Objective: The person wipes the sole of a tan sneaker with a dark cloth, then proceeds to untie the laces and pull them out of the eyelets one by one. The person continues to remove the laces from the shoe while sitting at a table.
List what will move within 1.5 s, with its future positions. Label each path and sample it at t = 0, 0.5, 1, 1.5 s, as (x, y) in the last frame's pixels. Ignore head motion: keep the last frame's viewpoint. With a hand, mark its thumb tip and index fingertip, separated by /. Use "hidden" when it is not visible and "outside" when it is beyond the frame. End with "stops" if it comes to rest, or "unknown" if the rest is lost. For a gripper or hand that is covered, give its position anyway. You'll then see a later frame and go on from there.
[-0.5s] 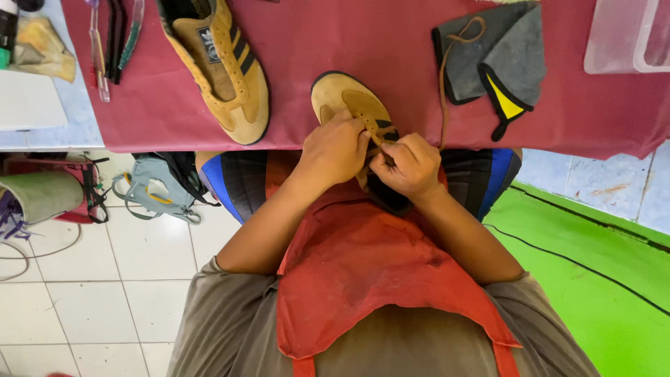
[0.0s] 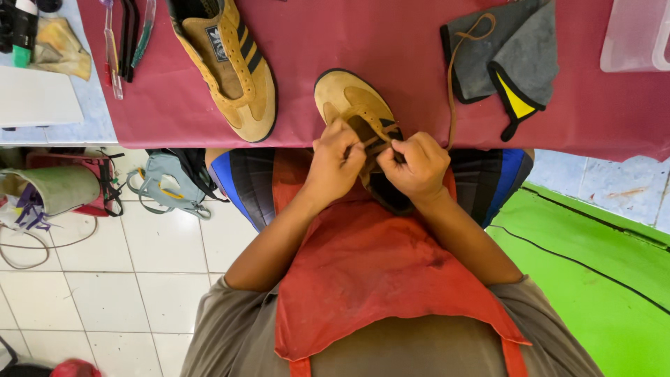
brown shoelace: (372, 145) (356, 150) (372, 149) (346, 148)
left hand: (359, 151)/(357, 160) (329, 157)/(330, 148) (362, 145)/(356, 151) (297, 171)/(299, 176)
right hand: (397, 148)/(398, 150) (385, 152)/(387, 154) (384, 151)/(387, 154) (394, 150)/(393, 152)

